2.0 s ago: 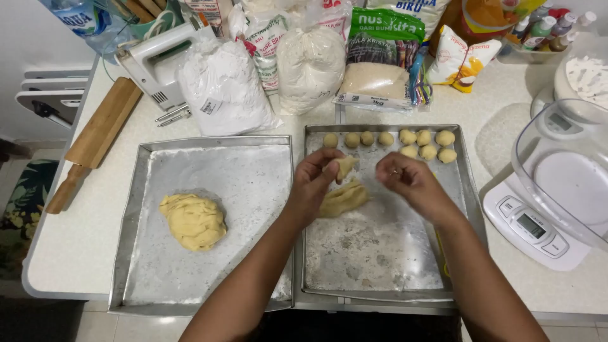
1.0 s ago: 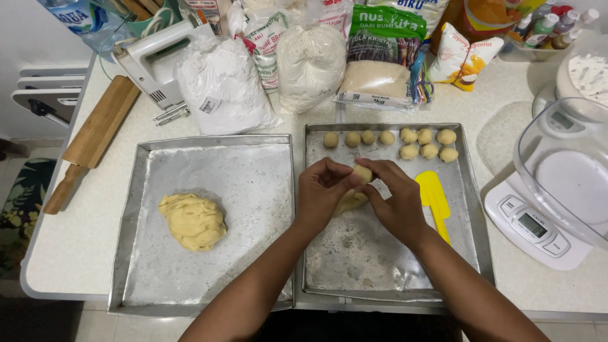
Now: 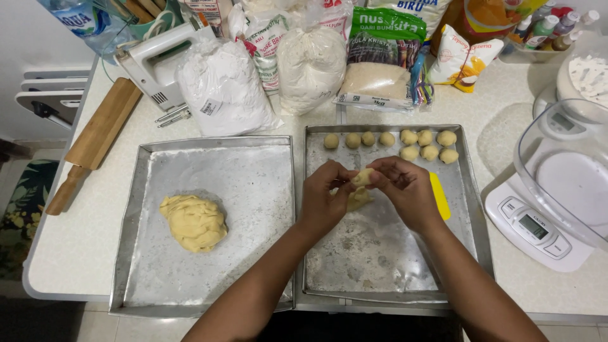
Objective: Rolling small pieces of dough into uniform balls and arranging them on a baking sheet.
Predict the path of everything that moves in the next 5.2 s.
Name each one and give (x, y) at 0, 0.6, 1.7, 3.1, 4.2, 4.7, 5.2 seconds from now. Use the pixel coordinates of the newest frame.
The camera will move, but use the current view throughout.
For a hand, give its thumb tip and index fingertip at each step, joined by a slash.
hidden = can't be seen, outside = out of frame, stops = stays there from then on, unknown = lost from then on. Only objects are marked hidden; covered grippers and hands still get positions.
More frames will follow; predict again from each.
yellow plastic spatula: (442, 206) (442, 206) (424, 212) (400, 217) hidden (431, 215) (431, 215)
small dough ball: (363, 178) (362, 178) (381, 209) (379, 209) (367, 183) (363, 172) (363, 176)
left hand: (356, 180)/(352, 176) (357, 175)/(354, 172) (381, 217)/(372, 211) (380, 214)/(368, 212) (367, 179)/(363, 168) (364, 177)/(359, 156) (361, 181)/(357, 174)
right hand: (371, 174)/(370, 167) (370, 172)/(370, 161) (412, 205)/(417, 184) (407, 218)/(403, 224) (373, 173)/(373, 166) (363, 180)/(366, 159) (366, 180)/(378, 160)

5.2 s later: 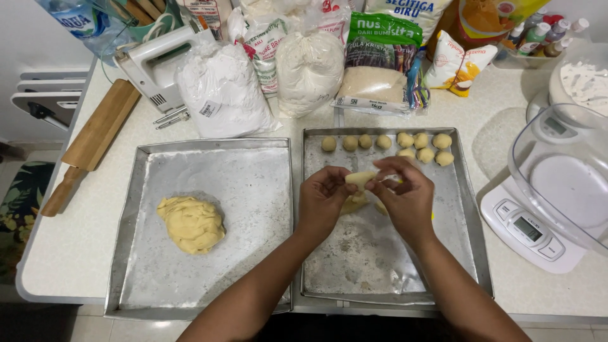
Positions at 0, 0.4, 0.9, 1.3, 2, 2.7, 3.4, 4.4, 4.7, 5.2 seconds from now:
left hand: (359, 183)/(355, 176) (356, 187)/(359, 180) (364, 183)/(368, 171) (354, 177)/(351, 178) (364, 182)/(358, 162) (354, 180)/(352, 179) (350, 173)/(353, 172) (355, 177)/(349, 164) (360, 182)/(359, 169) (349, 168)/(350, 168)
right hand: (364, 182)/(376, 163) (352, 191)/(356, 172) (367, 183)/(378, 164) (362, 184)/(375, 170) (367, 186)/(376, 171) (359, 190)/(361, 171) (355, 194)/(359, 175) (362, 185)/(361, 168) (366, 180)/(367, 167) (356, 186)/(358, 169)

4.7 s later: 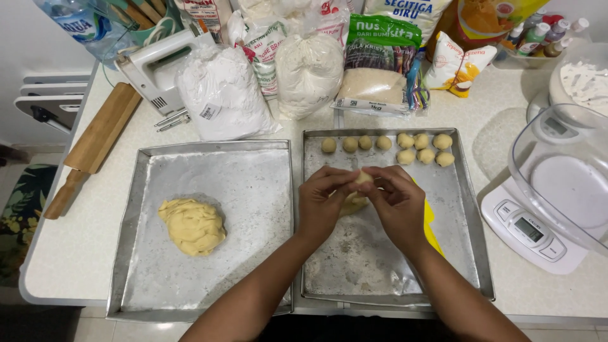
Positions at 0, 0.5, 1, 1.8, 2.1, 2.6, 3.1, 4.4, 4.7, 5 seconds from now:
small dough ball: (363, 178) (355, 181) (358, 180) (580, 186) (579, 185) (579, 185) (579, 185) (577, 183) (593, 163) (399, 208)
left hand: (359, 184)/(358, 171) (348, 170)/(349, 170) (352, 173)/(360, 172) (367, 205)/(370, 194) (367, 205)/(361, 191) (363, 195)/(358, 195) (362, 189)/(354, 194) (365, 221)/(386, 208) (356, 218)/(375, 207) (364, 211)/(370, 205)
right hand: (365, 183)/(366, 169) (355, 188)/(357, 171) (360, 185)/(357, 173) (562, 194)/(590, 164) (433, 191)/(433, 169) (380, 211)/(378, 201) (381, 209)/(374, 200) (571, 183)/(585, 164) (585, 158)/(598, 152) (397, 214)/(392, 196)

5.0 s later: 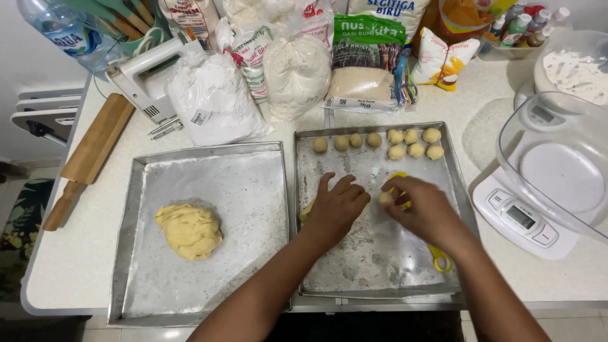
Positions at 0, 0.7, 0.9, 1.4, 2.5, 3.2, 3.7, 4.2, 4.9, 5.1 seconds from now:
yellow plastic spatula: (420, 218) (411, 206) (410, 209) (401, 217) (397, 229) (405, 214) stops
small dough ball: (387, 199) (378, 203) (376, 204) (375, 203) (372, 203) (372, 198) (528, 158) (565, 178) stops
elongated strip of dough: (312, 210) (312, 210) (312, 210) (312, 210) (312, 210) (312, 210) (341, 204) (348, 202) stops
left hand: (356, 206)/(362, 200) (371, 213)/(379, 205) (370, 208)/(374, 206) (366, 208)/(373, 206) (370, 207)/(369, 205) (375, 201)/(365, 197) (363, 195)/(366, 190) (360, 191)/(359, 190) (360, 204)/(360, 191) (359, 205)/(359, 190)
right hand: (388, 206)/(382, 189) (403, 201)/(416, 190) (400, 200)/(411, 182) (400, 200)/(398, 194) (390, 211)/(388, 206) (391, 190)/(388, 177) (515, 161)/(533, 147) (564, 169)/(574, 168) (397, 189)/(393, 185) (395, 190)/(393, 186)

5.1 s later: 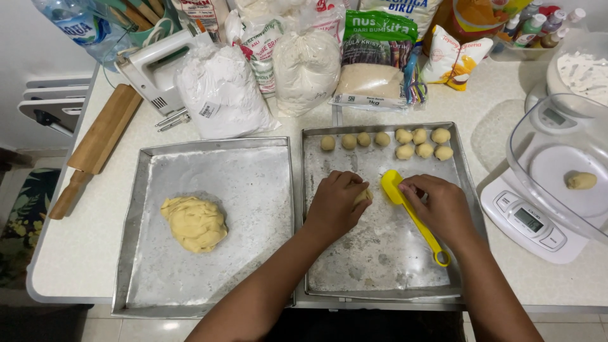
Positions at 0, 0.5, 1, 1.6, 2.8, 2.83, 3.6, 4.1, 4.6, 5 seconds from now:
yellow plastic spatula: (413, 215) (413, 215) (413, 215) (413, 215) (408, 215) (408, 216) (409, 190) (342, 164) (390, 187) (384, 194)
small dough ball: (581, 181) (581, 181) (585, 178) (520, 153) (369, 194) (369, 194) (374, 199) hidden hidden hidden
elongated strip of dough: (359, 198) (359, 197) (360, 195) (354, 187) (321, 194) stops
left hand: (366, 202)/(366, 188) (366, 201)/(367, 187) (367, 207)/(367, 183) (350, 196)/(372, 177) (365, 201)/(365, 193) (365, 201)/(364, 193) (367, 206)/(370, 206) (363, 202)/(363, 211) (363, 202)/(368, 198) (365, 204)/(370, 201)
right hand: (403, 188)/(401, 184) (410, 184)/(407, 181) (556, 183)/(573, 171) (505, 156)/(517, 141) (398, 202)/(408, 184) (399, 202)/(408, 184) (390, 196)/(396, 170) (330, 178)/(330, 146) (389, 184)/(392, 188) (386, 191)/(383, 186)

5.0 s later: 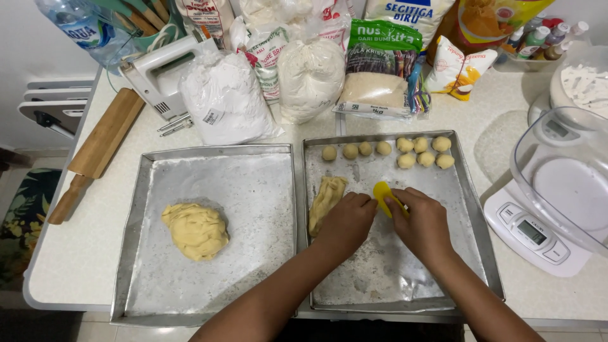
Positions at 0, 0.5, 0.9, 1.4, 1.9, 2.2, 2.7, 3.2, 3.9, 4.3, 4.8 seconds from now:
yellow plastic spatula: (391, 206) (379, 198) (394, 214) (429, 225) stops
small dough ball: hidden hidden hidden (375, 209) (377, 207) (379, 206) (381, 203) (590, 186) (587, 192) stops
left hand: (368, 213)/(373, 209) (367, 215)/(371, 212) (369, 214)/(369, 209) (371, 213)/(372, 207) (379, 226)/(381, 219) (381, 224)/(376, 226) (379, 212)/(373, 202) (379, 208)/(384, 196) (348, 196)/(347, 174) (354, 197)/(336, 170) (345, 196)/(335, 167)
right hand: (390, 200)/(386, 195) (376, 194)/(375, 192) (393, 207)/(388, 203) (413, 193)/(410, 181) (391, 195)/(388, 190) (341, 185)/(341, 183) (376, 210)/(374, 194) (607, 156)/(605, 150) (415, 183)/(410, 178) (416, 185)/(409, 180) (431, 181)/(426, 174)

